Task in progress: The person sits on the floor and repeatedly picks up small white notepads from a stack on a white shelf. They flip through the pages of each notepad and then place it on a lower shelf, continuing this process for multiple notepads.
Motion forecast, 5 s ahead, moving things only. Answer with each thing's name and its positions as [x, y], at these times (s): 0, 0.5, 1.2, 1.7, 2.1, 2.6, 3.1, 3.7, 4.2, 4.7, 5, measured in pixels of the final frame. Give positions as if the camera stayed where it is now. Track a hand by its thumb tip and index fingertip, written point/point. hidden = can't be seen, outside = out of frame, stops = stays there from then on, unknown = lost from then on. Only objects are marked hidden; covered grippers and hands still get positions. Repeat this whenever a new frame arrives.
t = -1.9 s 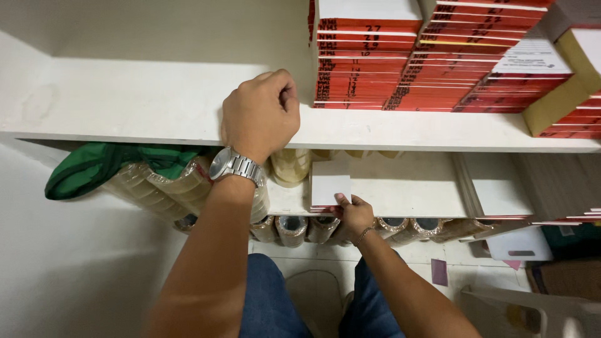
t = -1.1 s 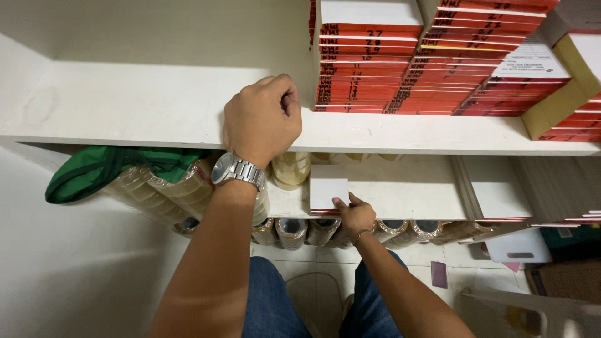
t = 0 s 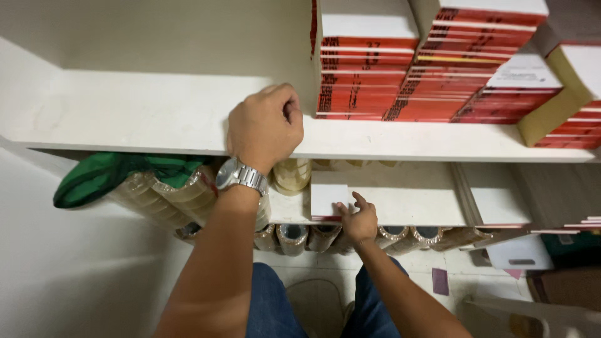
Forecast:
white notepad with red binding: [367, 19] [367, 19] outside outside [350, 4] [295, 25] [241, 70] [267, 80] [268, 75] [230, 83] [222, 82]
white notepad with red binding: hidden hidden hidden outside outside outside outside outside outside [247, 77] [251, 79]
left hand: [291, 108]/[291, 116] [293, 104]/[292, 110] [359, 41]/[333, 11] outside [341, 9]/outside [306, 29]/[294, 39] [250, 73]/[208, 47] [272, 86]/[226, 55] [270, 75]/[228, 56] [261, 67]/[243, 63] [258, 69]/[229, 55]
right hand: [338, 204]/[353, 196] [371, 153]/[369, 149] [375, 130]/[361, 118] [373, 115]/[401, 140] [374, 135]/[371, 114] [391, 136]/[382, 128] [363, 64]/[370, 47] [352, 36]/[364, 18] outside/[336, 0] [276, 106]/[273, 99] [303, 85]/[294, 71]

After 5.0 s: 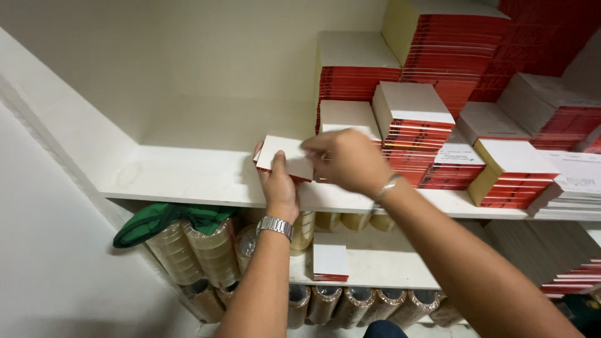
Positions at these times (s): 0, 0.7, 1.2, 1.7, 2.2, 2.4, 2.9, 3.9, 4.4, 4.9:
white notepad with red binding: [257, 158] [263, 180] [267, 171] hidden hidden hidden hidden hidden hidden hidden
white notepad with red binding: [347, 117] [344, 117] [319, 129] [298, 157] [289, 161] [282, 171] [283, 172] [347, 215] [354, 267] [334, 254]
left hand: [283, 150]/[262, 141] [283, 158]/[256, 149] [290, 143]/[261, 139] [286, 167]/[267, 146] [276, 162]/[267, 141] [271, 177]/[261, 153] [269, 185]/[266, 159] [294, 224]/[306, 206] [304, 170]/[299, 176] [308, 177]/[301, 177]
right hand: [314, 160]/[308, 152] [345, 137]/[351, 134] [322, 149]/[326, 143] [323, 170]/[345, 108] [298, 176]/[308, 160] [297, 192]/[299, 167] [294, 186]/[307, 163] [350, 246]/[354, 231] [367, 279]/[372, 266] [343, 258]/[346, 251]

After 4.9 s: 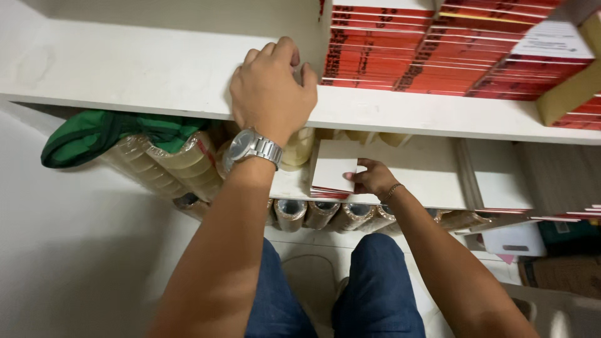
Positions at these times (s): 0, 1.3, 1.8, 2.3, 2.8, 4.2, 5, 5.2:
left hand: [304, 69]/[294, 70] [307, 68]/[297, 67] [290, 56]/[294, 43] outside outside outside outside outside
right hand: [345, 175]/[349, 166] [343, 174]/[345, 160] [424, 91]/[421, 94] [419, 90]/[416, 91] [421, 88]/[417, 90] outside outside outside

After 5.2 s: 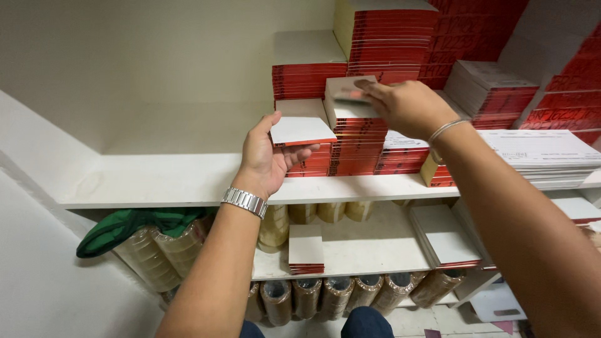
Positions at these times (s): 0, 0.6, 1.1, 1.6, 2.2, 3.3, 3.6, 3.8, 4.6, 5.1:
white notepad with red binding: [302, 130] [292, 136] [291, 142] [296, 139] hidden hidden hidden hidden hidden hidden
white notepad with red binding: [354, 95] [298, 121] [290, 114] [284, 116] [299, 142] [304, 179] [320, 252] [322, 267] [308, 248] [306, 247]
left hand: [281, 112]/[288, 125] [274, 106]/[290, 120] [277, 122]/[279, 123] [269, 126]/[267, 126] [283, 156]/[266, 141] [274, 189]/[275, 166] [259, 174]/[269, 176] stops
right hand: [368, 102]/[363, 90] [319, 126]/[317, 125] [314, 133]/[310, 115] [357, 121]/[357, 100] [336, 146]/[337, 133] [330, 179]/[334, 175] [351, 247]/[340, 239] [343, 269]/[341, 266] [316, 253]/[329, 257] [313, 254]/[324, 255]

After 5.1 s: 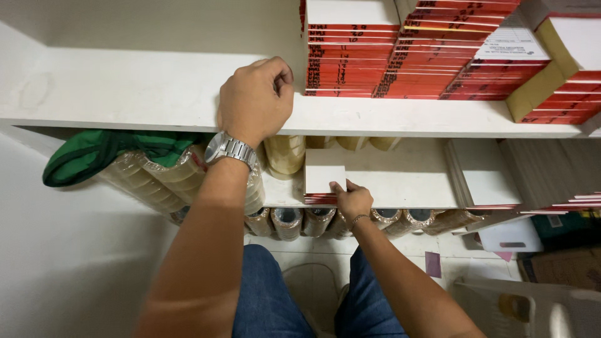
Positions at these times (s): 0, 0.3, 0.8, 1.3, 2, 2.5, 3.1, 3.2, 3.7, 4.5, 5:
white notepad with red binding: [352, 12] [352, 12] [352, 12] [352, 12] [352, 12] outside outside outside [283, 20] [262, 66] [262, 70]
left hand: [280, 84]/[288, 87] [280, 84]/[288, 87] [287, 81]/[288, 85] [291, 84]/[290, 87] [288, 82]/[288, 85] [284, 78]/[289, 81] [279, 70]/[286, 71] [273, 59]/[284, 62] [281, 38]/[279, 31] [255, 71]/[253, 63] [243, 58]/[249, 63]
right hand: [332, 182]/[343, 182] [330, 184]/[345, 181] [340, 185]/[352, 175] [410, 93]/[420, 72] [358, 43]/outside [354, 37]/[359, 2] [357, 11]/[361, 10] [352, 8]/[366, 12] [314, 51]/[317, 39] [353, 31]/[363, 21] [319, 24]/[334, 28]

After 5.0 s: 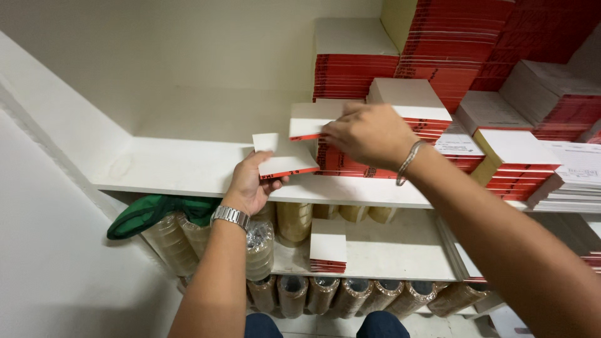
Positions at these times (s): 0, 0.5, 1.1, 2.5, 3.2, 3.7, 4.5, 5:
white notepad with red binding: [316, 121] [278, 155] [282, 153] hidden hidden hidden hidden hidden
white notepad with red binding: hidden [341, 116] [341, 116] [278, 152] [311, 167] [318, 171] [346, 233] [345, 240]
left hand: [271, 151]/[274, 154] [275, 146]/[277, 153] [277, 149]/[275, 154] [272, 145]/[274, 154] [293, 175]/[278, 153] [304, 185]/[293, 157] [324, 209]/[326, 173] [307, 163]/[301, 170]
right hand: [326, 135]/[336, 137] [300, 176]/[306, 162] [349, 160]/[356, 128] [297, 165]/[294, 157] [344, 163]/[347, 144] [351, 175]/[353, 154] [361, 246]/[350, 223] [349, 251]/[352, 246]

